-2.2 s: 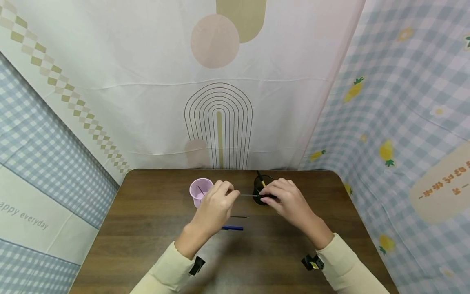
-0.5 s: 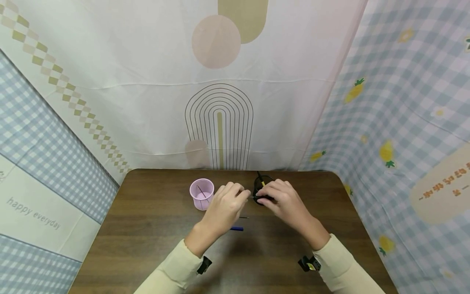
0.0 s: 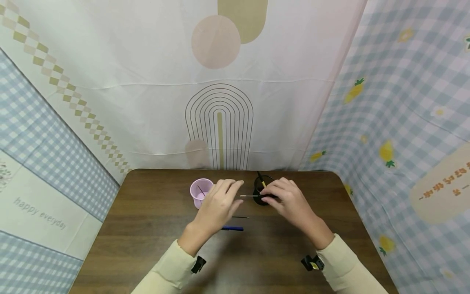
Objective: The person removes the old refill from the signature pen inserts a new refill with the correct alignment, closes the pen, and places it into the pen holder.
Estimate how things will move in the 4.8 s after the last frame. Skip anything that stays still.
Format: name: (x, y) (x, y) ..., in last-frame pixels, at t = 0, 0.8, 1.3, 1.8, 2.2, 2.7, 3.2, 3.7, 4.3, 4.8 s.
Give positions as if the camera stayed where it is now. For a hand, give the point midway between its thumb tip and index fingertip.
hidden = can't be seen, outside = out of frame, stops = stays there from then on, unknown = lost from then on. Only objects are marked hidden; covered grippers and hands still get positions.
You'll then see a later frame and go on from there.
thin pen refill: (250, 196) (253, 198) (254, 200) (255, 200) (254, 202) (255, 205) stops
black pen grip section: (267, 196) (270, 198) (271, 200) (272, 201) (271, 203) (271, 206) stops
blue pen barrel: (232, 229) (232, 229) (232, 229) (232, 229) (232, 229) (234, 229) (236, 229) (236, 229) (234, 228) (231, 218)
left hand: (244, 191) (237, 200) (236, 213) (235, 221) (235, 226) (234, 227) (234, 227) (233, 226) (230, 224) (227, 218)
right hand: (263, 198) (267, 199) (269, 201) (269, 203) (268, 205) (268, 207) stops

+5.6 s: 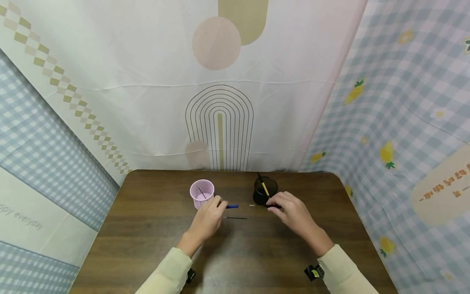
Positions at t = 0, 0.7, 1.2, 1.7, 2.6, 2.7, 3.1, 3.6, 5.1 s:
blue pen barrel: (229, 207) (230, 200) (232, 198) (236, 199) (244, 202) (244, 201) (246, 202) stops
left hand: (227, 206) (229, 199) (229, 196) (230, 198) (239, 200) (239, 200) (242, 201) (243, 202) (246, 202)

